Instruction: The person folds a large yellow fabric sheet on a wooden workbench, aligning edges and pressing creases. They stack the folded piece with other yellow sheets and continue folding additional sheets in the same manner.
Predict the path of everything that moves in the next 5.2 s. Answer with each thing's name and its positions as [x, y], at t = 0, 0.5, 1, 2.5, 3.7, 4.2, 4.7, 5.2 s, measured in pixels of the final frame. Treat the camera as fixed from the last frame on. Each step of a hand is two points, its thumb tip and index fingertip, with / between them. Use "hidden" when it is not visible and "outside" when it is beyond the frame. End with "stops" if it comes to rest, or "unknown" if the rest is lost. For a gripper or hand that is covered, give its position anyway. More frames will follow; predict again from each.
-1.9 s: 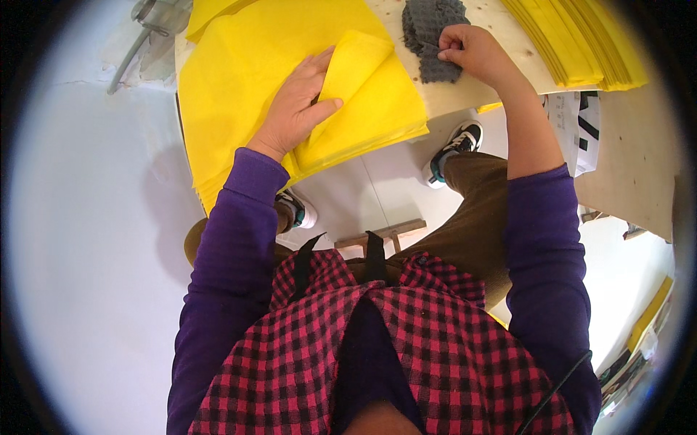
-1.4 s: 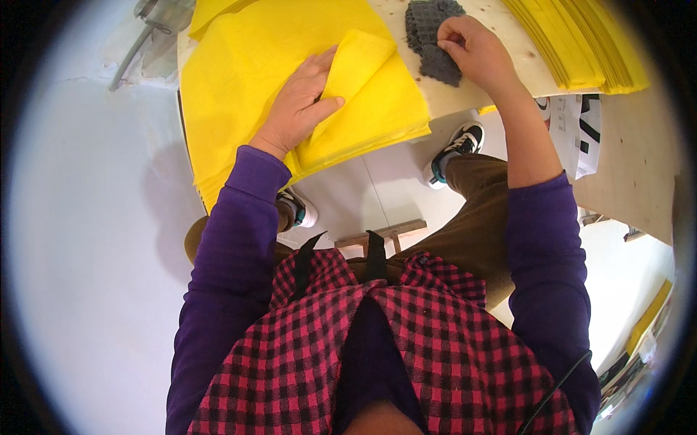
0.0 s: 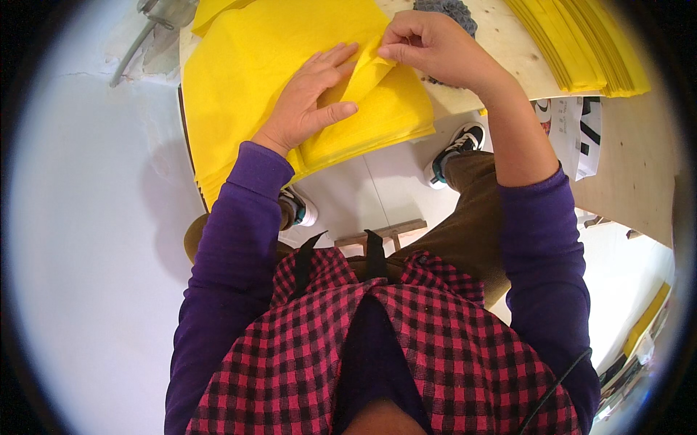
right hand: [385, 52]/[392, 49] [420, 93]/[415, 84] [406, 74]/[406, 68] [408, 75]/[411, 71] [436, 43]/[444, 42] [413, 96]/[409, 86] [399, 72]/[404, 69] [392, 48]/[395, 46]

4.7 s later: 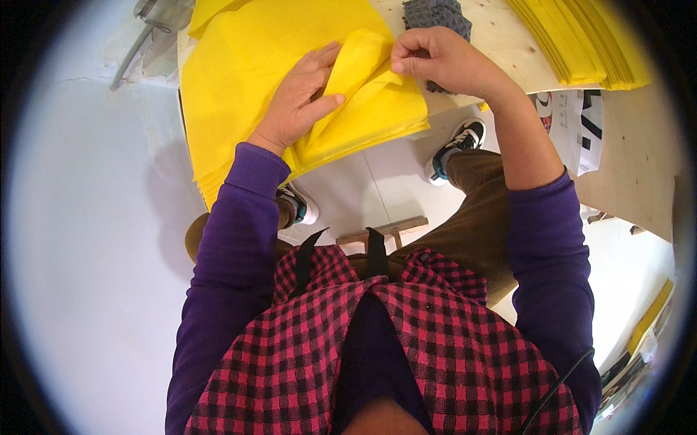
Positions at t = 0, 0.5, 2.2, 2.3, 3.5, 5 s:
right hand: [393, 69]/[398, 66] [386, 45]/[388, 42] [411, 97]/[411, 89] [410, 95]/[411, 88] [414, 93]/[412, 83] [425, 40]/[439, 43]

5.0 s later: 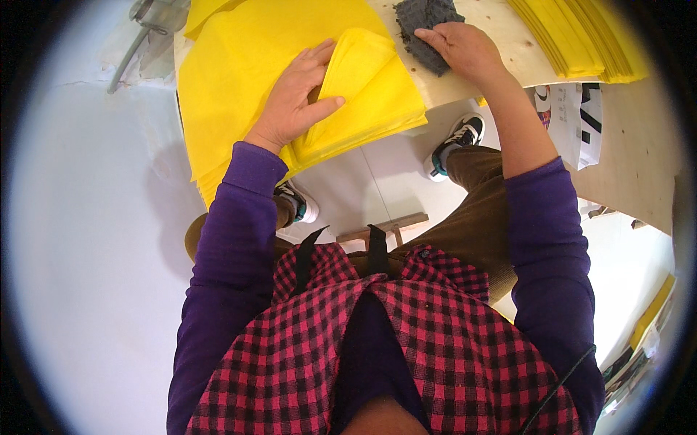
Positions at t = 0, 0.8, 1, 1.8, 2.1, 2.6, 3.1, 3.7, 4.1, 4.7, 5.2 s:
right hand: [421, 35]/[435, 38] [402, 86]/[406, 83] [401, 80]/[405, 79] [375, 51]/[385, 50] [387, 45]/[389, 41] [403, 86]/[408, 81] [372, 54]/[380, 50] [406, 90]/[406, 82] [396, 73]/[401, 70] [374, 54]/[382, 52] [411, 92]/[410, 83]

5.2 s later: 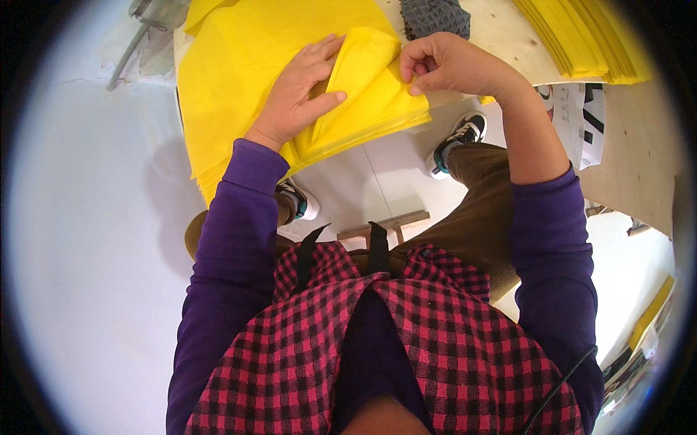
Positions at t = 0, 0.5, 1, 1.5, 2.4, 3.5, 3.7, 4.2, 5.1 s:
bunch of yellow fabric sheets: [274, 63] [276, 61] [277, 60] [276, 61] [274, 59] [259, 69] [262, 71] [263, 73] [247, 72]
left hand: [342, 96]/[350, 57] [344, 96]/[348, 57] [344, 100]/[348, 55] [340, 98]/[347, 56] [345, 102]/[352, 61] [327, 128]/[321, 52] [311, 148]/[308, 87] [247, 159]/[264, 113] [205, 156]/[203, 141]
right hand: [415, 89]/[414, 80] [401, 69]/[406, 66] [397, 56]/[395, 45] [410, 87]/[414, 80] [403, 62]/[385, 18] [389, 60]/[377, 50] [383, 52]/[378, 43] [385, 48]/[383, 42] [405, 31]/[398, 25]

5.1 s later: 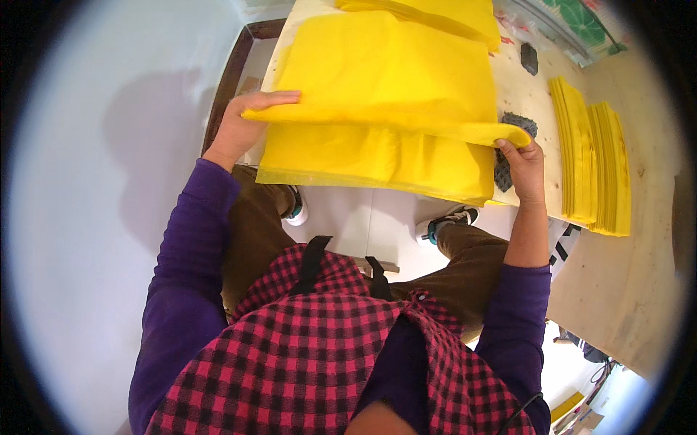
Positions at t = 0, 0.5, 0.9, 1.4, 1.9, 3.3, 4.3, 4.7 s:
left hand: [282, 111]/[291, 97] [270, 91]/[275, 95] [270, 98]/[274, 104] [267, 90]/[277, 91] [269, 89]/[271, 106] [275, 82]/[272, 91] [285, 84]/[278, 87] [288, 82]/[278, 88]
right hand: [498, 138]/[496, 130] [496, 123]/[493, 119] [499, 121]/[497, 114] [501, 121]/[496, 118] [498, 127]/[494, 126] [497, 125]/[496, 133] [488, 127]/[494, 131] [489, 128]/[496, 129]

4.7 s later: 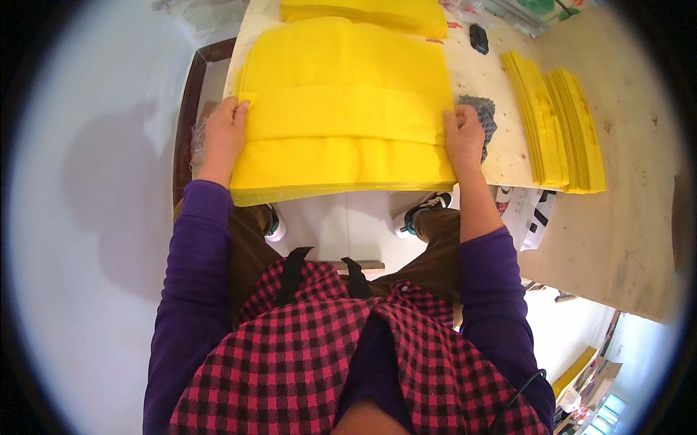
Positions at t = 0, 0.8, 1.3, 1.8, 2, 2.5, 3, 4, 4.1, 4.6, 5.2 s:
left hand: [246, 103]/[237, 110] [250, 100]/[242, 107] [248, 102]/[243, 107] [359, 131]/[361, 104] [392, 137]/[392, 104] unknown
right hand: [447, 113]/[454, 113] [288, 132]/[309, 92] [409, 120]/[437, 96] [403, 117]/[434, 94] [404, 117]/[434, 94] [405, 116]/[436, 93] [324, 125]/[350, 89] [406, 116]/[438, 95] unknown

